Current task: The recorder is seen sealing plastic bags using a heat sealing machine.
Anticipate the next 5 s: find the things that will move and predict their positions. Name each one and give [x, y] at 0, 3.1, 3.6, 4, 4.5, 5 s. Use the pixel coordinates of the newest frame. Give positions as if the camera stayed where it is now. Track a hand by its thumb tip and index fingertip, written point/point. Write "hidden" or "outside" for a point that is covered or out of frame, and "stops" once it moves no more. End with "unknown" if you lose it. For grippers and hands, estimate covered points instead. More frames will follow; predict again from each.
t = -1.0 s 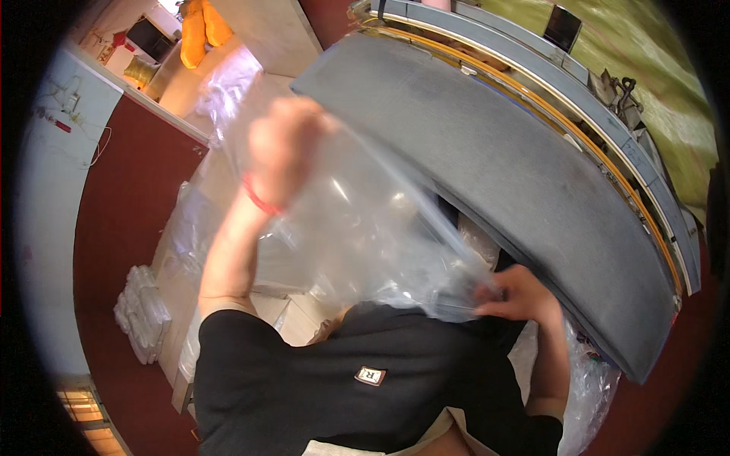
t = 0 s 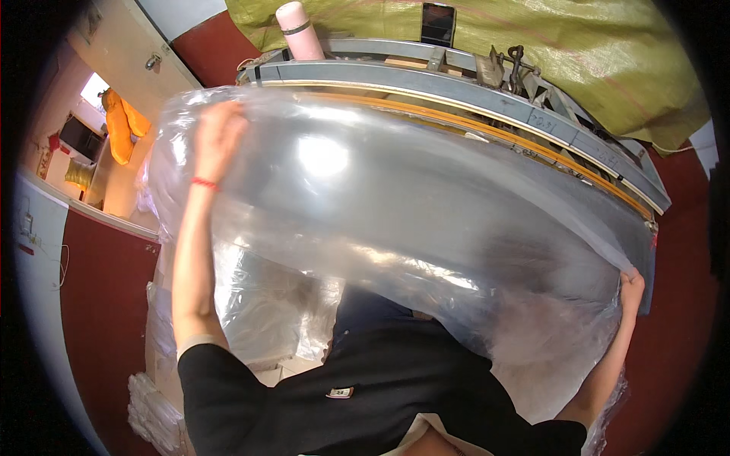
large clear plastic sheet: [388, 211] [300, 274] [275, 300] [389, 261] [543, 253] [514, 257]
left hand: [235, 129]/[231, 113] [200, 416]/[199, 414] [311, 235]/[331, 206] [222, 95]/[225, 86] [354, 111]/[357, 114] [329, 144]/[326, 150]
right hand: [626, 273]/[626, 271] [620, 201]/[627, 188] [364, 259]/[352, 181] [536, 302]/[540, 290] [672, 279]/[676, 273] [637, 266]/[638, 265]

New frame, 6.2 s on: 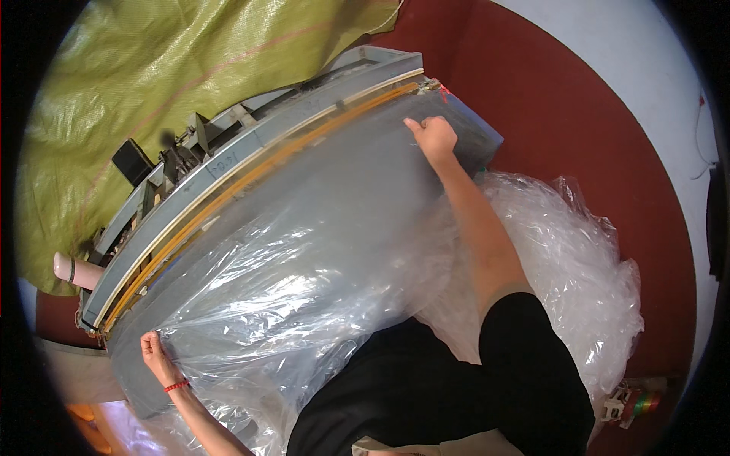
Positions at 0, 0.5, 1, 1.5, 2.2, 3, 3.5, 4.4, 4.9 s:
large clear plastic sheet: [314, 268] [306, 267] [254, 339] [248, 335] [267, 319] [270, 259] [261, 272] [209, 370] [248, 337]
left hand: [152, 332]/[155, 336] [151, 333]/[154, 336] [141, 396]/[139, 392] [163, 363]/[148, 349] [142, 335]/[138, 336] [107, 326]/[111, 330] [108, 327]/[110, 326] [129, 364]/[117, 360] [172, 327]/[172, 325]
right hand: [410, 128]/[424, 130] [416, 134]/[419, 133] [480, 119]/[482, 116] [487, 120]/[488, 117] [510, 112]/[511, 111] [422, 86]/[423, 86] [423, 80]/[418, 87] [161, 334]/[168, 329] [254, 230]/[259, 228]

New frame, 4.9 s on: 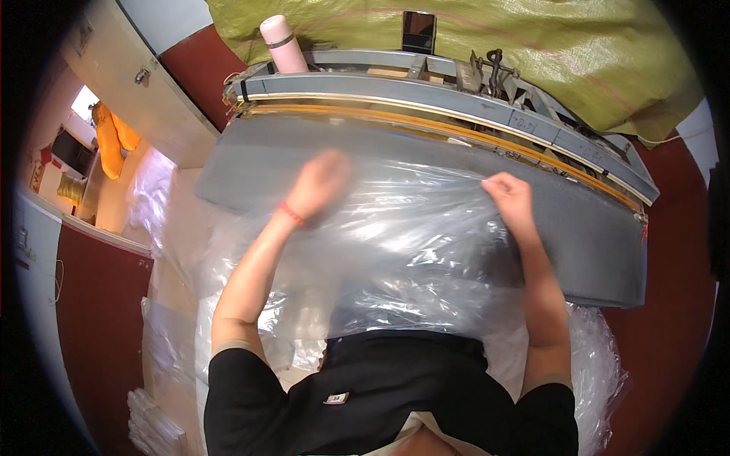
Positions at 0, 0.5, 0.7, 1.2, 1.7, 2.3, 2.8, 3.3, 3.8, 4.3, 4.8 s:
large clear plastic sheet: [399, 245] [389, 258] [385, 248] [395, 255] [420, 250] [463, 213] [468, 214] [465, 221] [366, 238] [386, 242] [475, 272]
left hand: [345, 172]/[346, 170] [194, 182]/[197, 183] [220, 164]/[212, 151] [282, 168]/[279, 160] [286, 155]/[283, 150] [250, 116]/[250, 121] [260, 112]/[255, 116] [251, 124]/[252, 123] [243, 154]/[244, 153] [283, 232]/[265, 203] [495, 216]/[486, 208]
right hand: [488, 184]/[490, 186] [645, 265]/[646, 269] [646, 272]/[647, 279] [648, 278]/[648, 284] [657, 276]/[653, 274] [637, 206]/[635, 210] [641, 212]/[640, 213] [653, 249]/[652, 249] [424, 181]/[431, 142] [568, 184]/[567, 186] [618, 231]/[618, 231]

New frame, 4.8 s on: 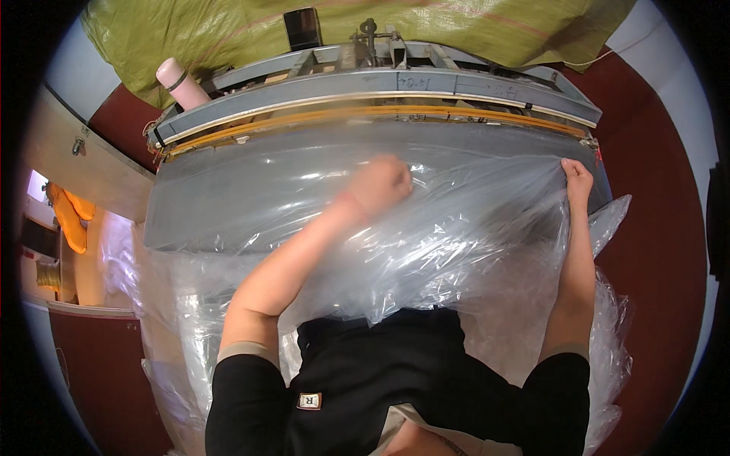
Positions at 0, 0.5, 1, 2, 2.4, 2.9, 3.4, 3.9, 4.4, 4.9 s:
large clear plastic sheet: [416, 245] [369, 234] [351, 239] [389, 212] [402, 196] [399, 196] [390, 212] [366, 245] [325, 260] [349, 237]
left hand: [412, 184]/[401, 178] [209, 153]/[205, 150] [252, 215]/[238, 192] [201, 145]/[204, 148] [198, 140]/[200, 145] [190, 146]/[194, 146] [202, 158]/[201, 162] [305, 163]/[302, 166] [298, 180]/[285, 176] [359, 278]/[369, 269]
right hand: [565, 162]/[565, 163] [573, 165]/[572, 166] [575, 165]/[575, 165] [589, 147]/[589, 149] [568, 126]/[574, 129] [584, 133]/[584, 138] [579, 151]/[584, 149] [557, 150]/[560, 136] [324, 179]/[316, 180] [486, 121]/[479, 122]

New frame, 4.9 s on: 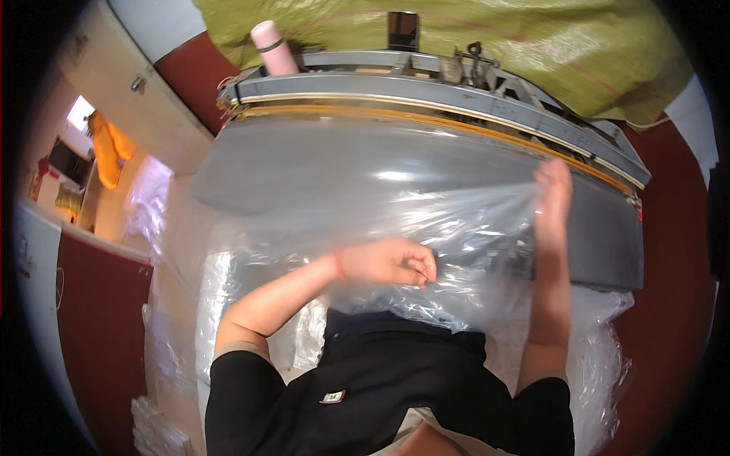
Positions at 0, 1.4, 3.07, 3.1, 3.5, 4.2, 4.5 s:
large clear plastic sheet: [411, 239] [383, 231] [463, 214] [464, 213] [463, 214] [397, 215] [394, 239]
left hand: [426, 277]/[436, 271] [260, 169]/[262, 146] [277, 109]/[278, 118] [276, 108]/[278, 117] [273, 110]/[275, 116] [226, 130]/[223, 127] [235, 195]/[233, 181]
right hand: [558, 162]/[551, 161] [640, 238]/[638, 244] [625, 193]/[624, 195] [624, 190]/[622, 193] [630, 197]/[630, 199] [461, 140]/[464, 141] [565, 196]/[567, 200]

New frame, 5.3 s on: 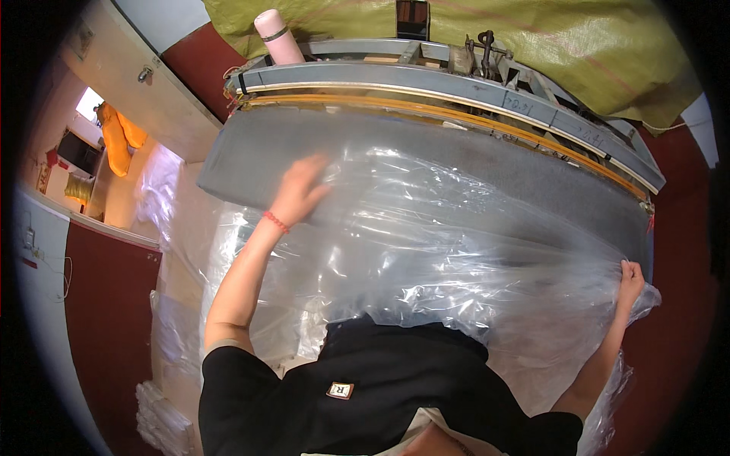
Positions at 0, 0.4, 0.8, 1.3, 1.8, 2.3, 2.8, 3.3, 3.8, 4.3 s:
large clear plastic sheet: [422, 251] [423, 249] [427, 250] [437, 252] [448, 251] [460, 222] [457, 223] [449, 244] [437, 263] [447, 260]
left hand: [326, 185]/[326, 162] [290, 119]/[290, 121] [291, 141]/[288, 132] [333, 144]/[323, 128] [330, 140]/[322, 137] [301, 96]/[303, 102] [285, 105]/[287, 104] [334, 122]/[338, 127] [425, 183]/[409, 180] [298, 284]/[294, 282]
right hand: [626, 260]/[627, 268] [628, 262]/[629, 270] [627, 261]/[629, 269] [628, 262]/[629, 270] [634, 257]/[632, 263] [616, 175]/[613, 179] [622, 181]/[623, 183] [622, 280]/[620, 285] [536, 207]/[548, 183] [596, 144]/[590, 143]

